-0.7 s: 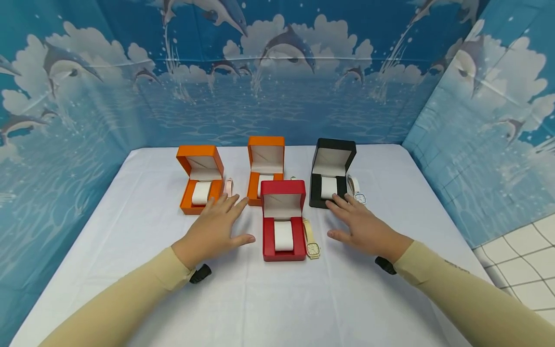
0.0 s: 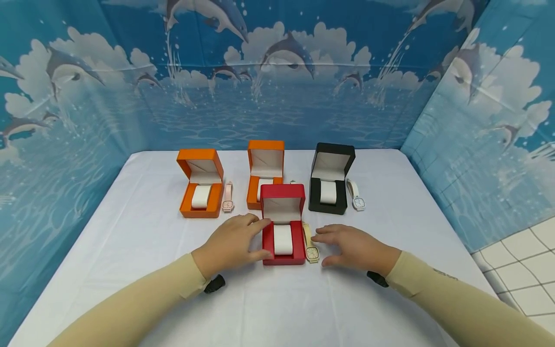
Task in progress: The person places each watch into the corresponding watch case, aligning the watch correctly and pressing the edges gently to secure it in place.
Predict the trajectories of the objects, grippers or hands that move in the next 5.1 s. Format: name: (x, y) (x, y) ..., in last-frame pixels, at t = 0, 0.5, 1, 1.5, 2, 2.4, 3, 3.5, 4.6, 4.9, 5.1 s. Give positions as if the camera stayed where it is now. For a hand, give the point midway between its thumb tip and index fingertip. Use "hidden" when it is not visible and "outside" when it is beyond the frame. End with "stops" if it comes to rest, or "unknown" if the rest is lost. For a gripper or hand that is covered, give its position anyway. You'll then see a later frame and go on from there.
white watch cushion: (283, 239) (283, 239) (283, 240) (283, 241) (284, 237) (284, 235) (283, 222) (286, 214) (285, 207) stops
pale yellow watch: (311, 252) (311, 252) (311, 252) (312, 254) (314, 254) (317, 251) (322, 229) (305, 215) (298, 212) stops
left hand: (280, 239) (288, 243) (289, 242) (290, 242) (291, 238) (294, 234) (291, 223) (294, 215) (292, 207) stops
right hand: (326, 253) (322, 257) (320, 259) (319, 259) (323, 258) (326, 255) (328, 234) (311, 221) (305, 208) stops

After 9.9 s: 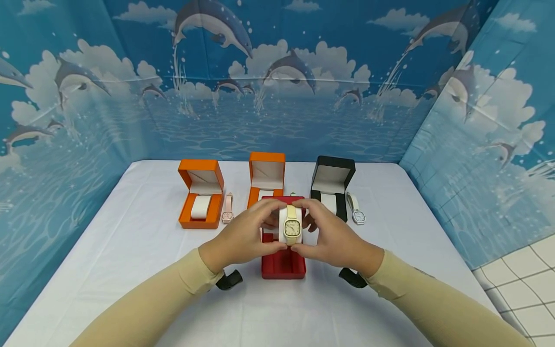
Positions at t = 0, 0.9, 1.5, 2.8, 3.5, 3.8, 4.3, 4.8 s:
white watch cushion: (290, 226) (288, 234) (286, 240) (283, 249) stops
pale yellow watch: (291, 228) (289, 236) (287, 241) (284, 247) stops
left hand: (295, 226) (293, 235) (290, 241) (288, 249) stops
right hand: (299, 227) (301, 236) (299, 242) (296, 250) stops

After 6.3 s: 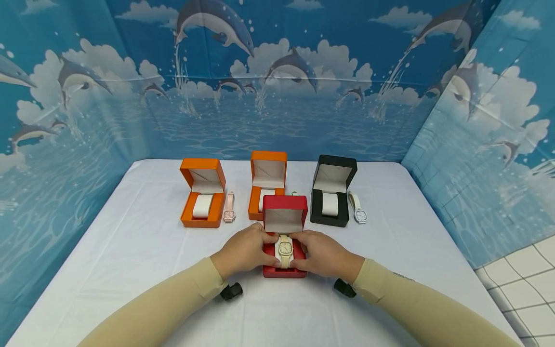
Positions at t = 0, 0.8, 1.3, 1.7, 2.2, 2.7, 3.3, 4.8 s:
left hand: (288, 252) (288, 252) (289, 252) (289, 253) (289, 252) (289, 250) (288, 249) (277, 189)
right hand: (297, 252) (297, 252) (297, 253) (297, 254) (297, 254) (298, 252) (298, 251) (313, 190)

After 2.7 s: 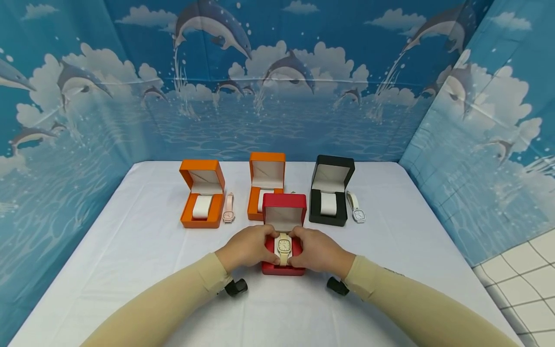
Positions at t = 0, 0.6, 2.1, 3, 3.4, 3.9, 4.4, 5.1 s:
left hand: (288, 249) (287, 248) (276, 189) (277, 195) (278, 197) (279, 199) (279, 202) (281, 206)
right hand: (297, 251) (297, 251) (311, 190) (305, 199) (304, 202) (305, 203) stops

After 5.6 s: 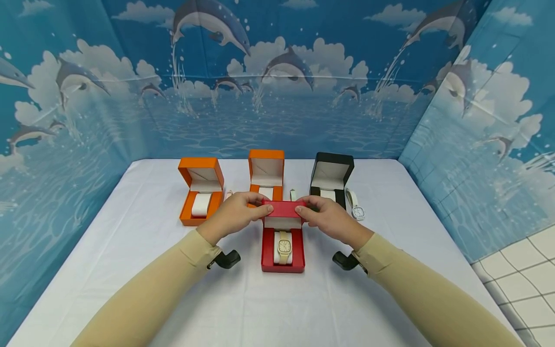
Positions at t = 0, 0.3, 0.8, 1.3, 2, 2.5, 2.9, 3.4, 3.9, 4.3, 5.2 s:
left hand: (280, 206) (280, 208) (280, 211) (280, 213) (281, 216) (281, 222) (280, 229) (278, 244) (278, 253) (277, 254) (269, 246)
right hand: (302, 207) (303, 209) (303, 211) (303, 213) (304, 217) (305, 224) (305, 231) (305, 245) (304, 254) (305, 256) (300, 250)

